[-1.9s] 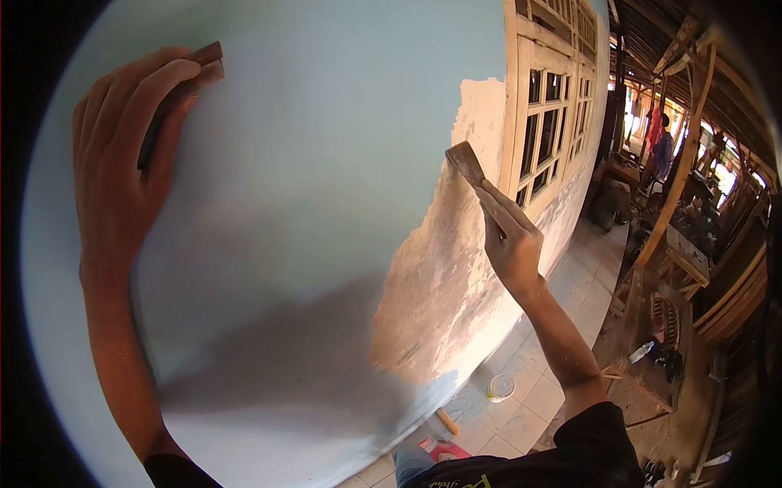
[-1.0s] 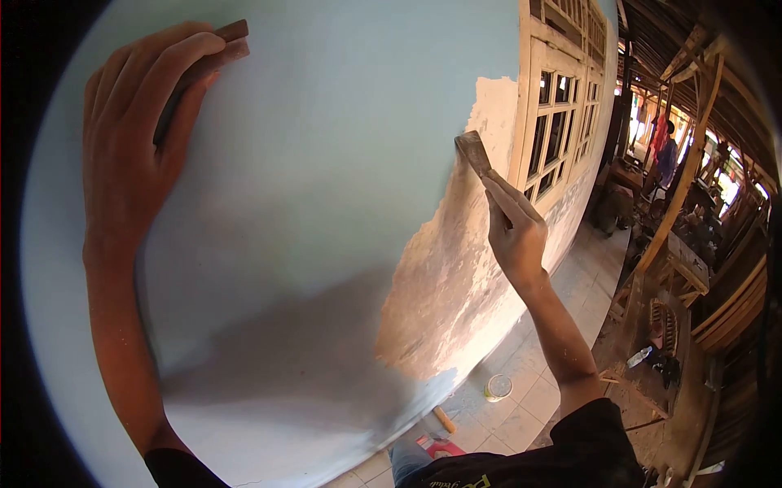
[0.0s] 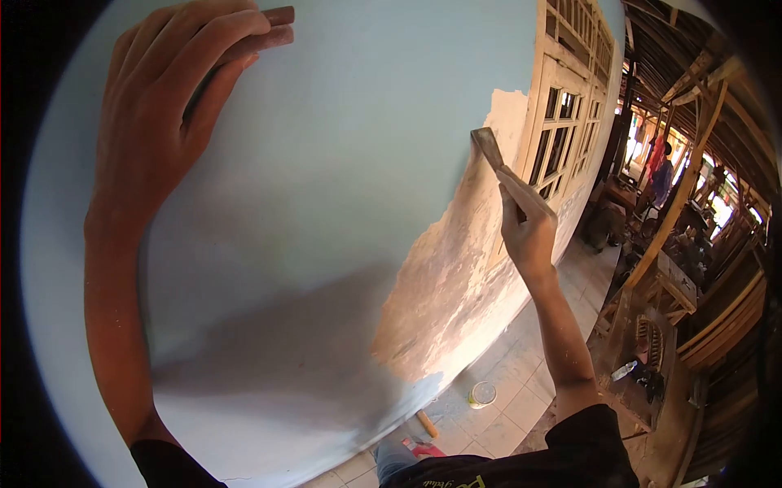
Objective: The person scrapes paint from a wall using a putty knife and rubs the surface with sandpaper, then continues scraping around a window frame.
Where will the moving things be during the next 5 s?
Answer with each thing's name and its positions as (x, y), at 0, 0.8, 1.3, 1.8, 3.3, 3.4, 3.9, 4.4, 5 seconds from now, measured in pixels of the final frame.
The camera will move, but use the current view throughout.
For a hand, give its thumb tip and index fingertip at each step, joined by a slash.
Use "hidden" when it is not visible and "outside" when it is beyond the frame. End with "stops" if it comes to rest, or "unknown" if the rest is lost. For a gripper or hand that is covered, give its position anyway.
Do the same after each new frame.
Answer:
metal putty knife: (499, 166) (500, 168) (502, 155) (503, 151) (505, 148) (505, 150) (503, 145) hidden hidden
rolled brown sandpaper: (230, 54) (229, 59) (232, 54) (236, 53) (240, 53) (241, 52) (240, 55) (316, 60) (492, 180)
left hand: (223, 55)/(256, 22) (226, 59)/(257, 24) (226, 59)/(253, 27) (225, 59)/(258, 25) (228, 61)/(258, 28) (230, 60)/(261, 27) (230, 62)/(258, 31) (299, 95)/(329, 59) (489, 202)/(505, 188)
right hand: (507, 189)/(504, 171) (507, 188)/(504, 173) (513, 180)/(510, 164) (513, 176)/(510, 159) (519, 173)/(513, 157) (520, 172)/(514, 156) (512, 167)/(510, 152) (490, 457)/(496, 445) (493, 447)/(498, 441)

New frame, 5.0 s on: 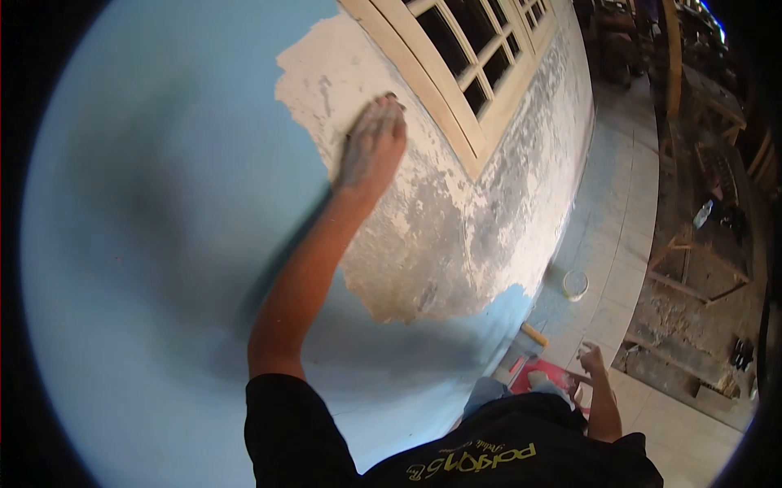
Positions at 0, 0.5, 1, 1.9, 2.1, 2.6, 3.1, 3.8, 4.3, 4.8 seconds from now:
metal putty knife: hidden hidden (607, 365) (526, 243) (448, 166) (364, 216) (365, 228) (354, 235) stops
rolled brown sandpaper: (375, 112) hidden hidden (410, 448) (410, 448) (426, 441) (398, 444) (358, 433) stops
left hand: (388, 135)/(397, 108) (450, 189)/(452, 178) (466, 256)/(470, 240) (421, 438)/(409, 436) (417, 435)/(410, 439) (428, 433)/(427, 436) (382, 439)/(390, 439) (324, 440)/(351, 422) (332, 439)/(358, 422) (308, 425)/(333, 407)
right hand: (581, 352)/(586, 343) (590, 410)/(590, 410) (605, 364)/(609, 360) (525, 251)/(529, 234) (461, 190)/(452, 161) (387, 238)/(361, 218) (378, 248)/(364, 232) (367, 253)/(356, 238) stops

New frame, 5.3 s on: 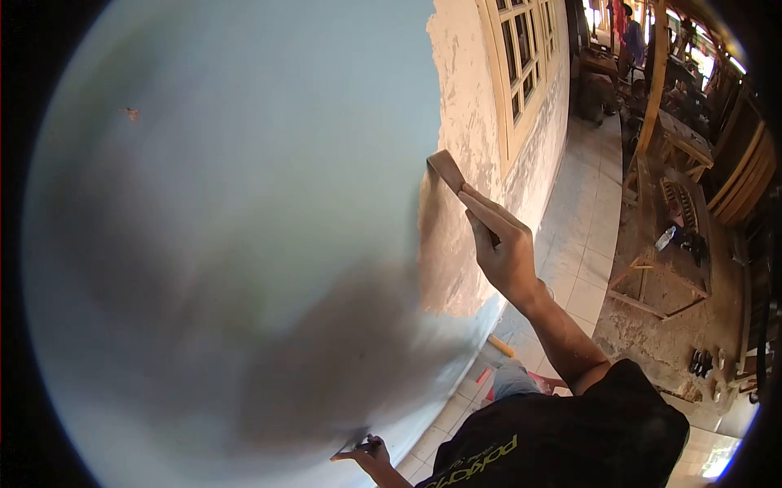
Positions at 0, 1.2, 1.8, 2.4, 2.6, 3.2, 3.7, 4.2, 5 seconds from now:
metal putty knife: (461, 189) (482, 222) (469, 178) (462, 153) (466, 173) (462, 151) (467, 176) (535, 305) (509, 202)
rolled brown sandpaper: (367, 445) (365, 448) (365, 448) (365, 447) (366, 447) (366, 447) (365, 447) (391, 450) (371, 345)
left hand: (313, 452)/(338, 430) (325, 460)/(350, 438) (326, 458)/(351, 437) (328, 460)/(353, 440) (328, 458)/(355, 439) (329, 460)/(356, 438) (327, 457)/(352, 437) (362, 447)/(379, 439) (374, 333)/(364, 329)
right hand: (472, 215)/(464, 192) (490, 236)/(484, 227) (467, 168)/(472, 194) (446, 138)/(465, 176) (450, 159)/(470, 192) (447, 130)/(460, 169) (449, 152)/(466, 189) (540, 322)/(541, 319) (526, 219)/(512, 199)

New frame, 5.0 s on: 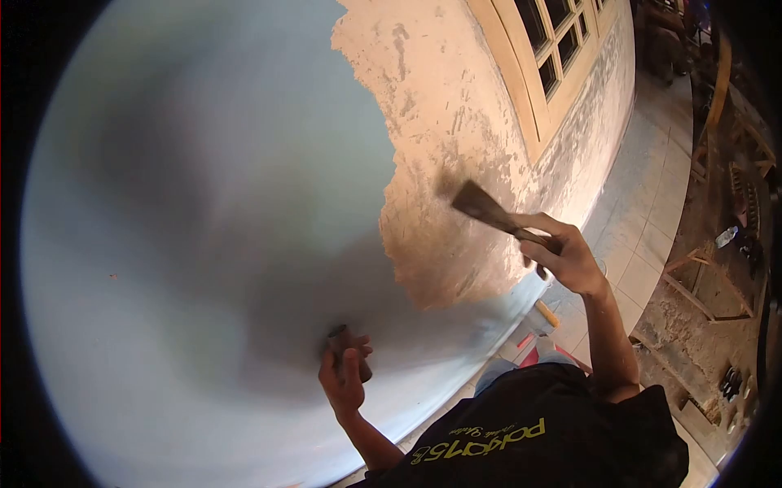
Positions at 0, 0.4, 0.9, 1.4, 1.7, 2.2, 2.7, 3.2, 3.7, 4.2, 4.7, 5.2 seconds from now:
metal putty knife: (506, 222) (458, 202) (450, 212) (436, 220) (428, 221) (421, 234) (428, 221) (416, 241) (428, 255) (419, 239) (444, 252) (434, 251)
rolled brown sandpaper: (349, 353) (342, 361) (344, 358) (347, 371) (354, 378) (357, 381) (362, 377) (356, 377) stops
left hand: (348, 347)/(350, 335) (337, 356)/(341, 339) (341, 354)/(346, 337) (348, 375)/(354, 360) (357, 387)/(363, 369) (360, 391)/(365, 372) (363, 386)/(371, 368) (360, 385)/(366, 369) stops
right hand: (521, 246)/(512, 217) (469, 219)/(462, 199) (458, 240)/(454, 206) (443, 254)/(441, 218) (435, 251)/(436, 215) (430, 266)/(428, 225) (441, 263)/(438, 224) (423, 268)/(426, 235) (436, 291)/(428, 265) (424, 265)/(418, 246) (449, 267)/(452, 241) (437, 277)/(431, 256)

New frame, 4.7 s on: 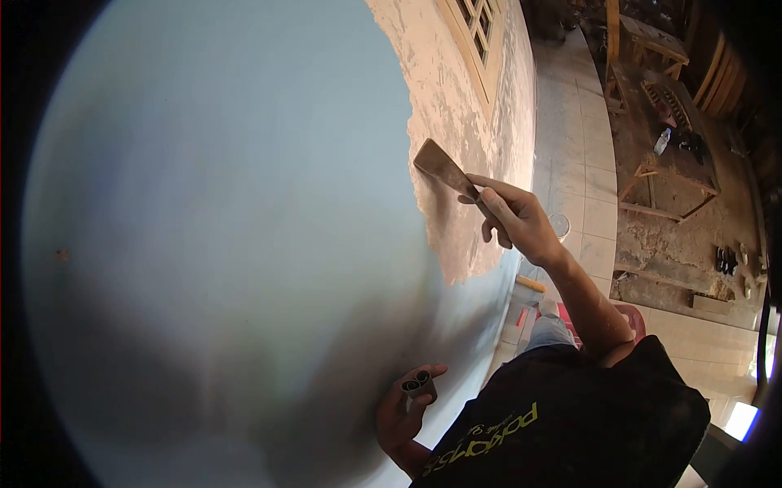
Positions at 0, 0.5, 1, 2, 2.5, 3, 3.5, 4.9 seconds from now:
metal putty knife: (469, 189) (465, 184) (455, 192) (457, 175) (452, 178) (455, 177) (455, 166) (452, 155)
right hand: (483, 196)/(470, 179) (475, 212)/(466, 188) (473, 220)/(459, 195) (477, 207)/(463, 181) (471, 204)/(459, 178) (475, 205)/(464, 180) (478, 193)/(463, 168) (475, 185)/(461, 161)

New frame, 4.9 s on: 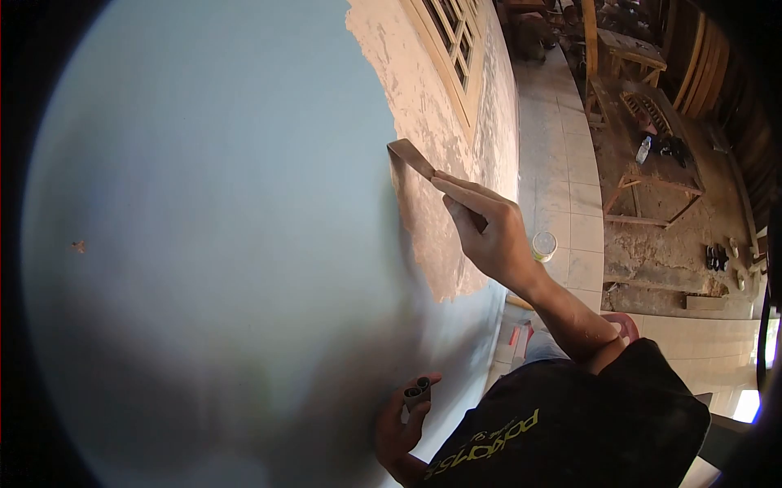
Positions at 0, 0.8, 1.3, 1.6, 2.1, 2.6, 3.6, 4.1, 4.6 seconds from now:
metal putty knife: (434, 177) (433, 164) (435, 181) (437, 183) (435, 181) (433, 175) (441, 168) (438, 157) (438, 143)
right hand: (455, 203)/(442, 181) (451, 185)/(437, 163) (458, 207)/(441, 186) (456, 204)/(442, 183) (457, 207)/(444, 186) (451, 201)/(440, 181) (459, 185)/(447, 168) (455, 176)/(443, 163) (454, 159)/(444, 150)

